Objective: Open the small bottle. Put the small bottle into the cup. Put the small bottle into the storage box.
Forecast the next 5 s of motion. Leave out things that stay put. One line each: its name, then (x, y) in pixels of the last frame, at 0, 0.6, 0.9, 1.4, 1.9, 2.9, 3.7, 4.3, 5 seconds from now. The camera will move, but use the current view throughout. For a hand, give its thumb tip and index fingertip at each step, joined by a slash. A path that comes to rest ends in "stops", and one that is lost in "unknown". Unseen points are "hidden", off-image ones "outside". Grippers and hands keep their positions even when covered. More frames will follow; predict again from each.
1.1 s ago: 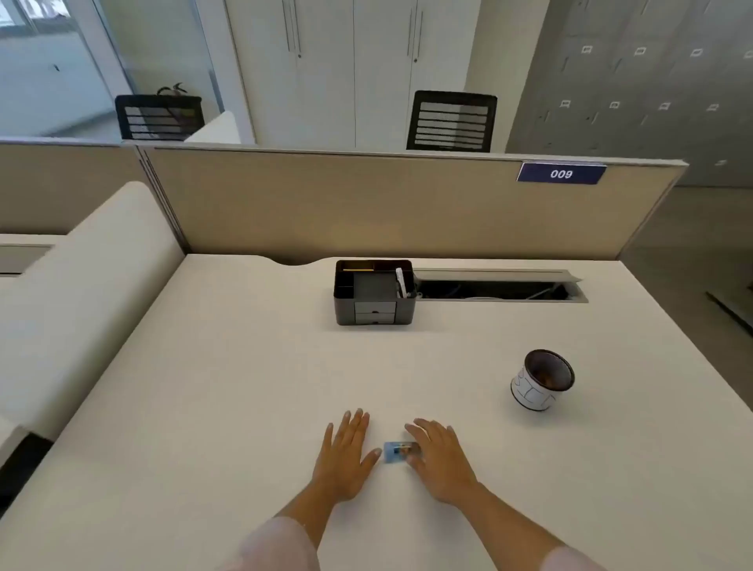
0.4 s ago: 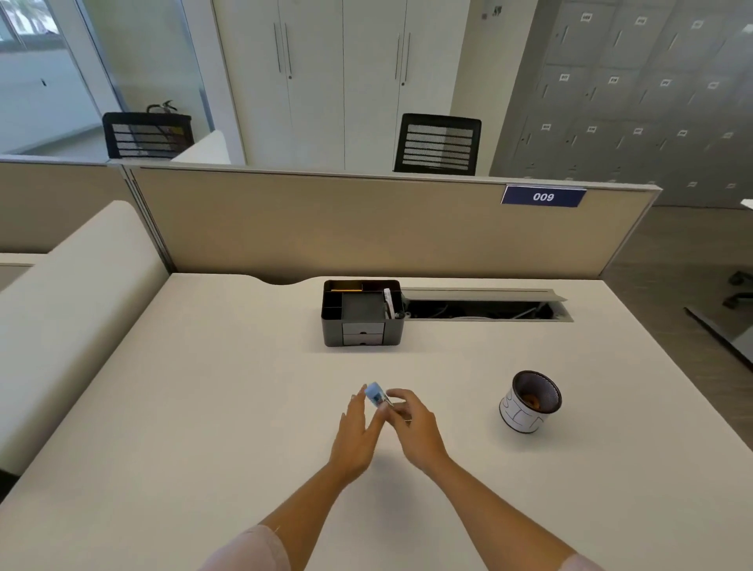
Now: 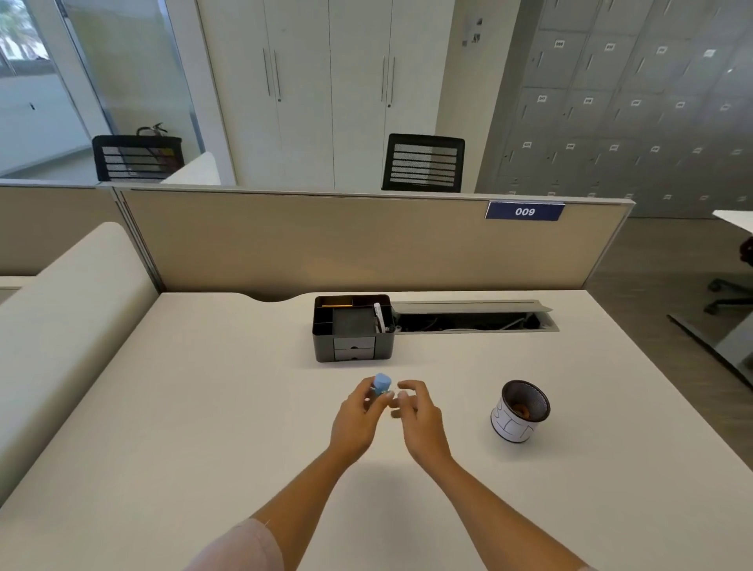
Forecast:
small clear blue-tinted bottle: (378, 392) (386, 399) (390, 404) (388, 400) (369, 410) (409, 398) (552, 400) (542, 401) (527, 389)
blue bottle cap: (381, 381) (403, 387) (406, 383) (410, 377) (414, 446) (413, 479) stops
left hand: (388, 390)/(388, 383) (402, 415)/(395, 398) (390, 410)/(402, 410) (395, 424)/(386, 416) (379, 420)/(368, 416) (420, 408)/(412, 397) (506, 429)/(502, 388) (509, 444)/(512, 398) (487, 437)/(485, 390)
right hand: (402, 390)/(396, 386) (392, 380)/(400, 406) (394, 380)/(402, 408) (418, 356)/(423, 390) (397, 443)/(413, 453) (428, 409)/(414, 421) (552, 403)/(564, 398) (552, 407)/(546, 394) (534, 387)/(534, 377)

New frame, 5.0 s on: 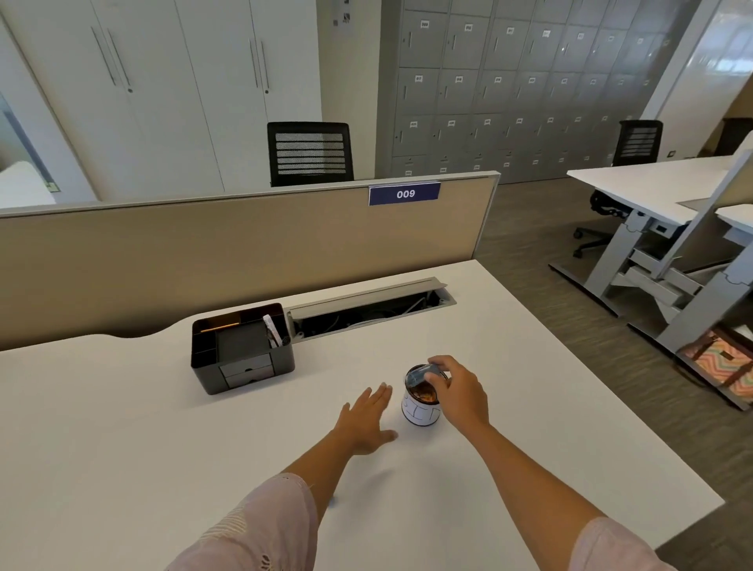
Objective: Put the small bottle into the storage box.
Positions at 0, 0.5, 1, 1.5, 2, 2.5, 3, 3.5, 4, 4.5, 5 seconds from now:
small clear blue-tinted bottle: (424, 374) (363, 440) (348, 460) (315, 451) (299, 451) (291, 453) (289, 445) (278, 441) (275, 425) (271, 410) (256, 400)
blue bottle cap: (328, 497) (328, 497) (319, 483) (285, 462) (270, 460) (265, 462) (259, 453) (249, 447) (246, 433) (244, 418) (231, 408)
left hand: (396, 430)/(389, 383) (345, 510)/(331, 451) (324, 487)/(317, 470) (286, 458)/(292, 453) (268, 455)/(276, 446) (257, 457)/(266, 446) (270, 446)/(267, 435) (260, 442)/(261, 428) (260, 439)/(251, 421) (257, 425)/(247, 403) (244, 416)/(235, 387)
right hand: (430, 372)/(429, 361) (370, 433)/(372, 421) (359, 451)/(359, 447) (333, 444)/(327, 439) (318, 441)/(311, 438) (309, 445)/(307, 438) (304, 438)/(305, 431) (297, 429)/(294, 428) (293, 419)/(283, 410) (290, 397)/(284, 397) (273, 383)/(268, 399)

